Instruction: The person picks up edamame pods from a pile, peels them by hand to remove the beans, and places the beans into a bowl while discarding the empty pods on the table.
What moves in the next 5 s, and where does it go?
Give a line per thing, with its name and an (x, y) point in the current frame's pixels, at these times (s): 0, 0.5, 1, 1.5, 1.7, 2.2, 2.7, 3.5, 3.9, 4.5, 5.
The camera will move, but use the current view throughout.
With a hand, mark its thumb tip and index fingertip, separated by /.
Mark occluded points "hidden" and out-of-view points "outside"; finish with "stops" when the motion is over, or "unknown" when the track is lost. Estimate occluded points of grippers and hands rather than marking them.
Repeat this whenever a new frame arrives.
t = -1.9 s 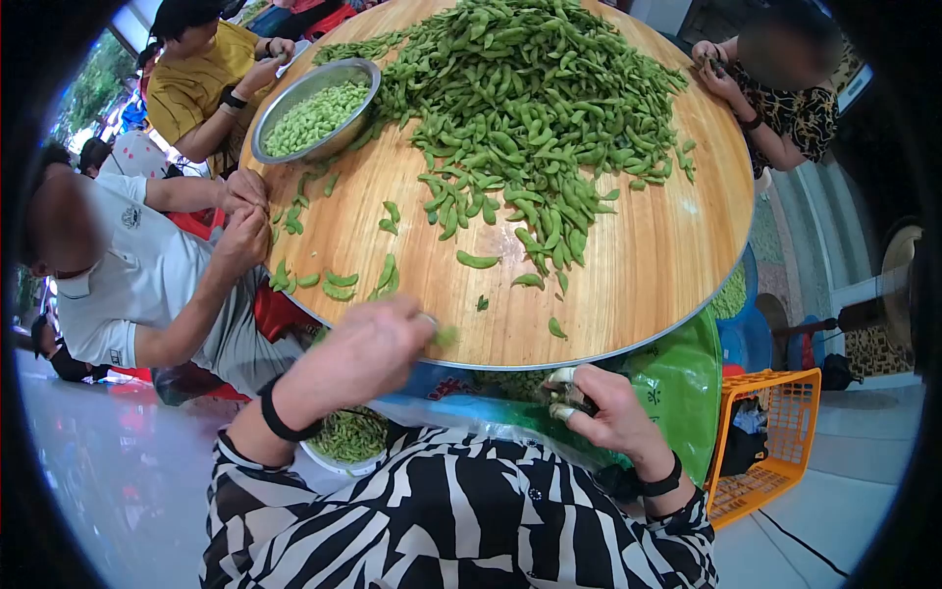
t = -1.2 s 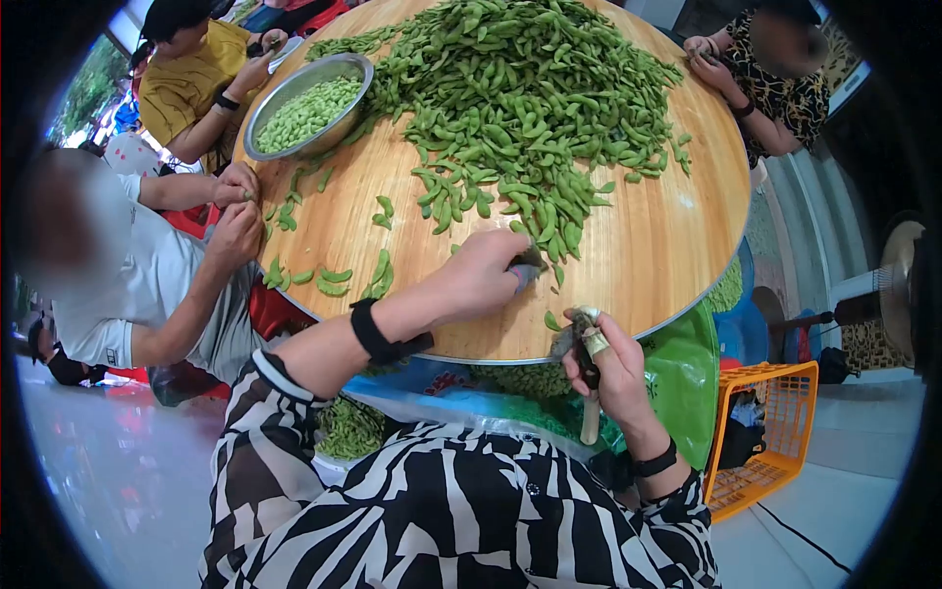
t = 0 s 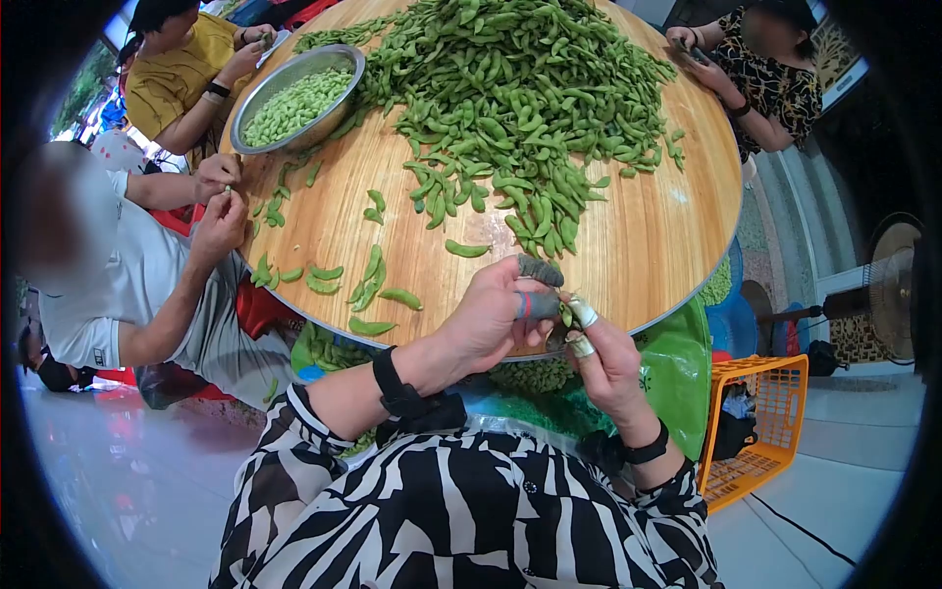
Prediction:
small knife with pale handle: (574, 353) (601, 374) (590, 390) (574, 381) (573, 381) (572, 381) (572, 381) (587, 392) (592, 397) (584, 401) (589, 368)
short edamame pod: (565, 312) (529, 317) hidden hidden hidden hidden hidden hidden hidden hidden hidden
curved edamame pod: (467, 249) (467, 249) (477, 257) (561, 300) (564, 303) (558, 310) (556, 313) (568, 336) (570, 326) (569, 335) (565, 354)
left hand: (554, 298)/(554, 280) (514, 319)/(523, 305) (476, 261)/(465, 250) (525, 309)/(539, 285) (535, 312)/(544, 290) (540, 315)/(532, 276) (539, 311)/(531, 274) (556, 346)/(565, 323) (552, 331)/(556, 321) (550, 337)/(556, 320) (551, 351)/(557, 347)
right hand: (575, 338)/(566, 301) (586, 362)/(583, 332) (586, 365)/(562, 337) (575, 327)/(548, 293) (576, 324)/(550, 292) (574, 325)/(544, 296) (565, 331)/(544, 296) (578, 343)/(569, 330) (589, 348)/(566, 320) (575, 354)/(556, 318) (559, 373)/(559, 331)

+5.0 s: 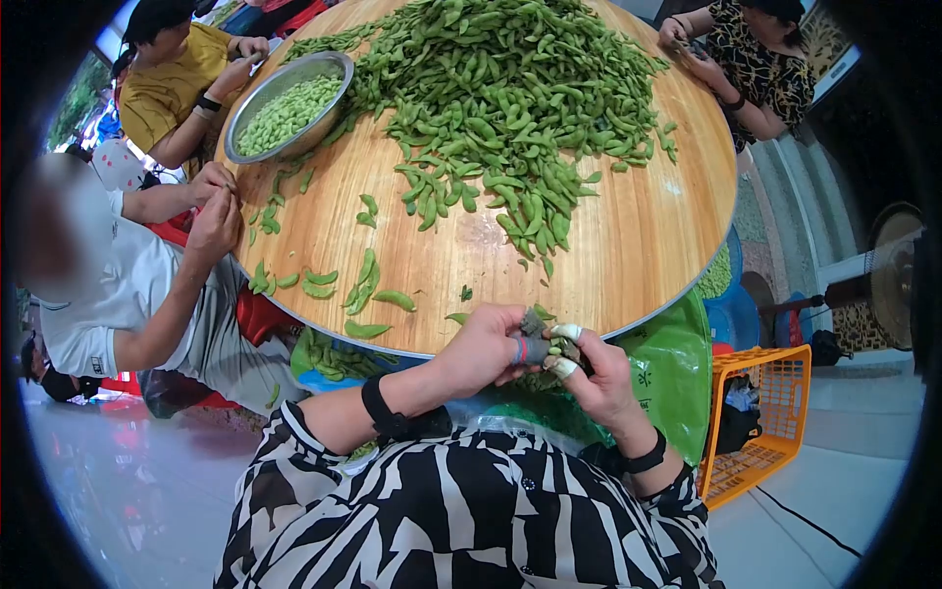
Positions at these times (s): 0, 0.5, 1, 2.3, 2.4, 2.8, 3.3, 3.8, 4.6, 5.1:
small knife with pale handle: (583, 364) (589, 356) (626, 368) (579, 376) (580, 372) (580, 381) (559, 377) (562, 374) (573, 383) (575, 372)
curved edamame pod: (553, 350) (513, 379) hidden hidden hidden hidden hidden hidden hidden hidden
green edamame pod: hidden hidden hidden hidden (437, 210) (445, 236) (527, 293) (533, 298) (544, 302) (550, 316)
left hand: (544, 348)/(550, 344) (494, 379)/(500, 367) (484, 330)/(504, 305) (431, 230)/(418, 217) (431, 217)/(420, 208) (434, 252)/(434, 232) (518, 304)/(516, 270) (519, 308)/(513, 265) (525, 321)/(536, 294) (532, 314)/(538, 312)
right hand: (554, 370)/(552, 328) (578, 356)/(578, 336) (546, 338)/(553, 324) (570, 387)/(564, 359) (567, 384)/(563, 356) (570, 335)/(546, 315) (554, 320)/(526, 286) (555, 319)/(528, 291) (567, 314)/(534, 290) (558, 321)/(550, 305)

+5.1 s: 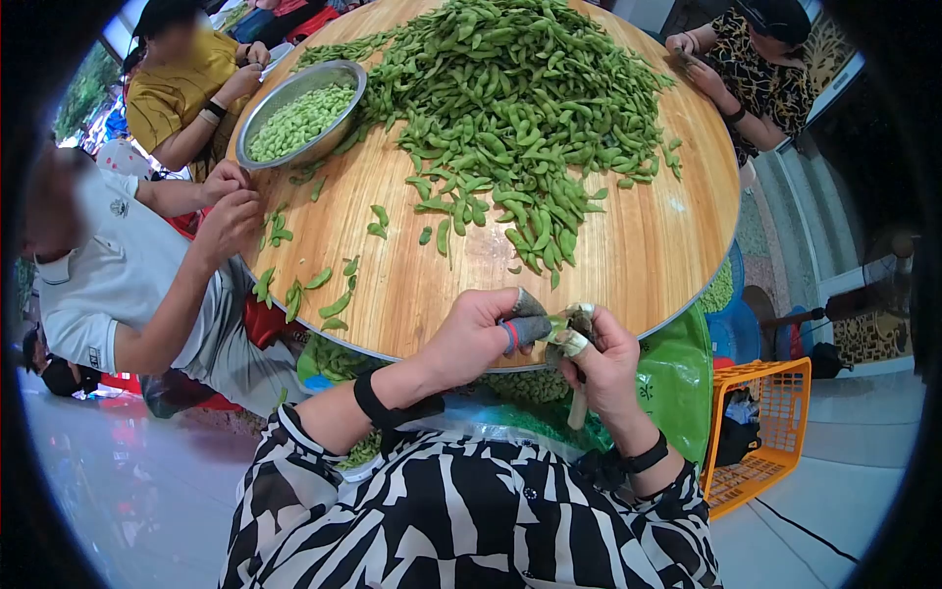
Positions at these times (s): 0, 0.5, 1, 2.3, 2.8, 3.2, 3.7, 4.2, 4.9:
small knife with pale handle: (580, 384) (578, 362) (567, 404) (568, 397) (569, 390) (572, 390) (577, 394) (574, 398) (582, 353)
green edamame pod: (443, 237) (443, 237) (443, 237) (419, 217) (549, 310) (551, 313) (552, 325) (547, 328) (548, 353)
left hand: (539, 328)/(545, 326) (536, 336)/(540, 311) (404, 340)/(402, 327) (411, 221)/(415, 209) (540, 315)/(539, 284) (539, 319)/(534, 283) (535, 327)/(536, 306) (536, 343)/(539, 325) (543, 341)/(550, 353)
right hand: (564, 334)/(557, 319) (553, 348)/(558, 330) (555, 414)/(545, 399) (561, 377)/(540, 352) (569, 340)/(547, 305) (569, 338)/(544, 302) (568, 342)/(543, 315) (566, 345)/(539, 321) (560, 360)/(563, 339)

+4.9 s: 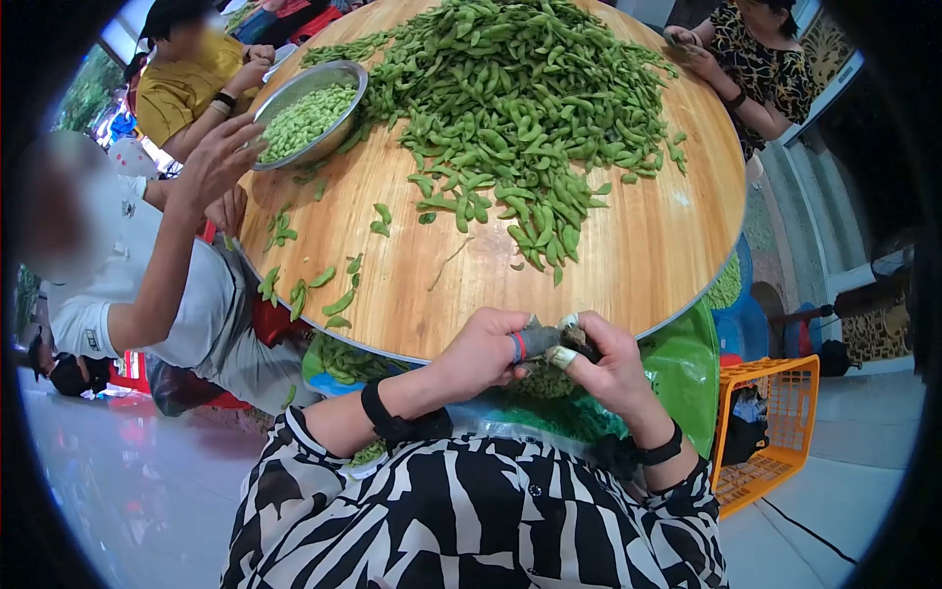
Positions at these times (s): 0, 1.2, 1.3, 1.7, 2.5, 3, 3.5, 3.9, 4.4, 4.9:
small knife with pale handle: (584, 350) (564, 396) (571, 393) (585, 385) (581, 388) (589, 396) (583, 391) (582, 383) (583, 346) (569, 388)
green edamame pod: hidden hidden (464, 201) (537, 282) (563, 310) (559, 318) (567, 311) (546, 311) (549, 334) hidden
left hand: (545, 338)/(551, 350) (454, 231)/(459, 223) (451, 224)/(460, 216) (529, 294)/(534, 276) (552, 322)/(545, 278) (548, 331)/(553, 309) (554, 325)/(559, 307) (539, 288)/(548, 295) (547, 314)/(547, 325) (426, 322)/(425, 307)
right hand: (562, 357)/(565, 336) (551, 408)/(544, 393) (556, 400)/(545, 382) (584, 333)/(559, 296) (579, 337)/(554, 301) (585, 337)/(556, 305) (577, 333)/(558, 299) (577, 333)/(561, 298) (553, 337)/(566, 315) (554, 394)/(559, 377)

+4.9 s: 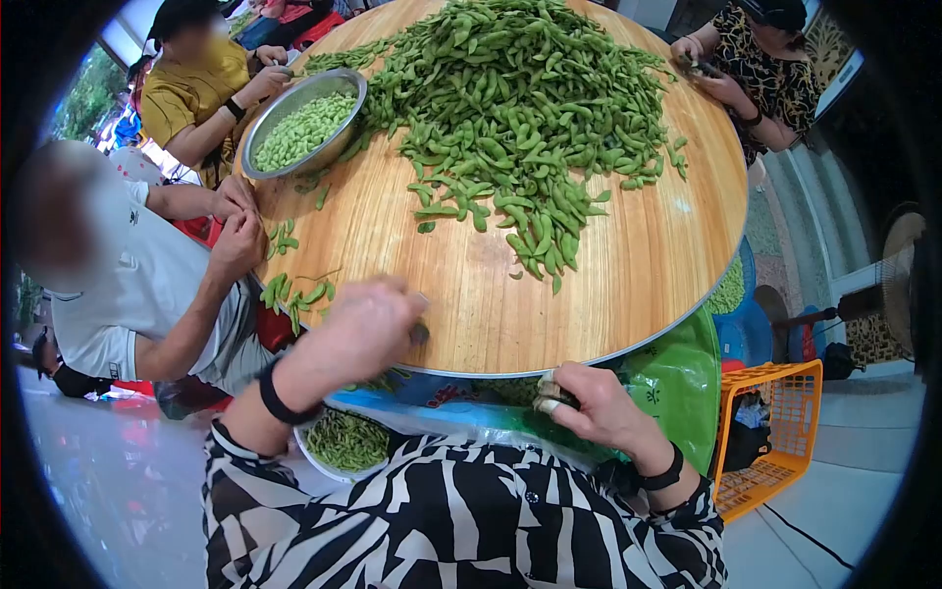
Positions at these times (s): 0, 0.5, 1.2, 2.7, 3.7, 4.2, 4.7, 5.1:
small knife with pale handle: (567, 398) (588, 402) (575, 391) (572, 396) (573, 394) (577, 389) (581, 405) (578, 405)
green edamame pod: hidden (493, 225) (556, 316) hidden (386, 321) stops
green edamame pod: hidden hidden hidden (514, 243) (555, 313) (560, 313) (556, 346) (548, 328)
left hand: (424, 332)/(423, 318) (486, 229)/(491, 219) (545, 322)/(557, 309) (493, 262)/(500, 250) (542, 325)/(550, 304) (537, 323)/(545, 302) (532, 324)/(547, 322) (527, 345)/(543, 324)
right hand: (551, 403)/(556, 386) (575, 376)/(555, 352) (574, 342)/(556, 304) (547, 406)/(552, 390) (575, 339)/(553, 303) (574, 334)/(559, 298) (584, 354)/(549, 328) (572, 343)/(541, 317)

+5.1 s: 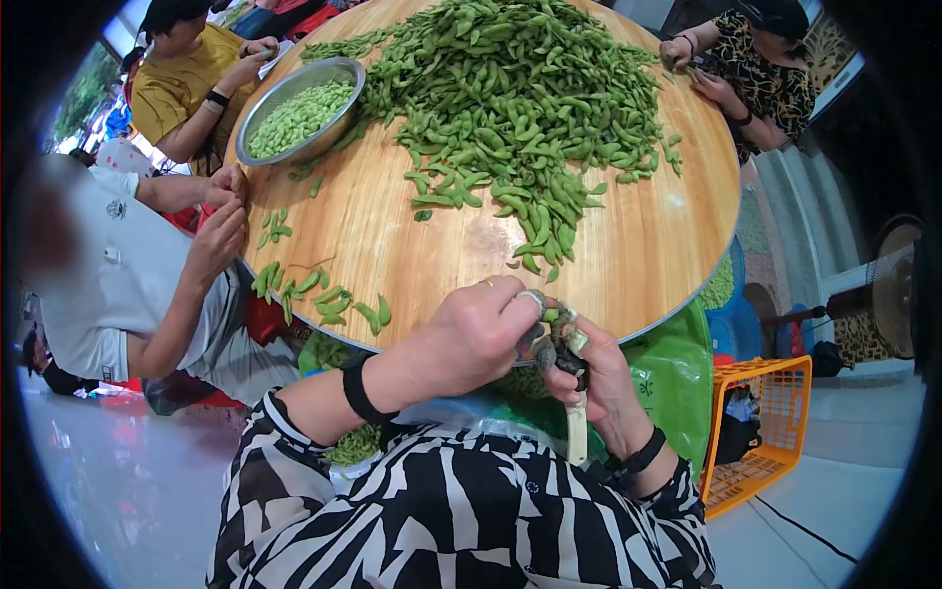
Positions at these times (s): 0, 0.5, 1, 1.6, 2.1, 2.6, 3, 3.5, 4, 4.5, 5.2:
small knife with pale handle: (578, 393) (575, 387) (569, 380) (571, 377) (576, 369) (573, 356) (575, 359) (577, 371) (574, 353) (573, 385) (569, 383)
green edamame pod: (549, 315) (551, 299) (561, 317) (544, 327) (545, 344) (543, 347) (544, 347) (548, 349) (542, 363) hidden hidden
green edamame pod: hidden hidden hidden hidden hidden hidden hidden hidden hidden (438, 200) (552, 304)
left hand: (528, 332)/(545, 310) (541, 297)/(540, 295) (544, 318)/(546, 304) (540, 314)/(547, 312) (547, 323)/(549, 319) (549, 321)/(548, 321) (539, 338)/(544, 331) (536, 344)/(546, 336) (528, 354)/(539, 339) (424, 209)/(427, 194) (543, 309)/(551, 296)
right hand: (572, 330)/(540, 305) (571, 322)/(549, 293) (572, 319)/(559, 326) (561, 336)/(555, 334) (544, 346)/(554, 339) (544, 355)/(559, 338) (555, 362)/(559, 343) (556, 362)/(553, 344) (557, 357)/(560, 337) (562, 367)/(544, 349) (572, 329)/(550, 290)

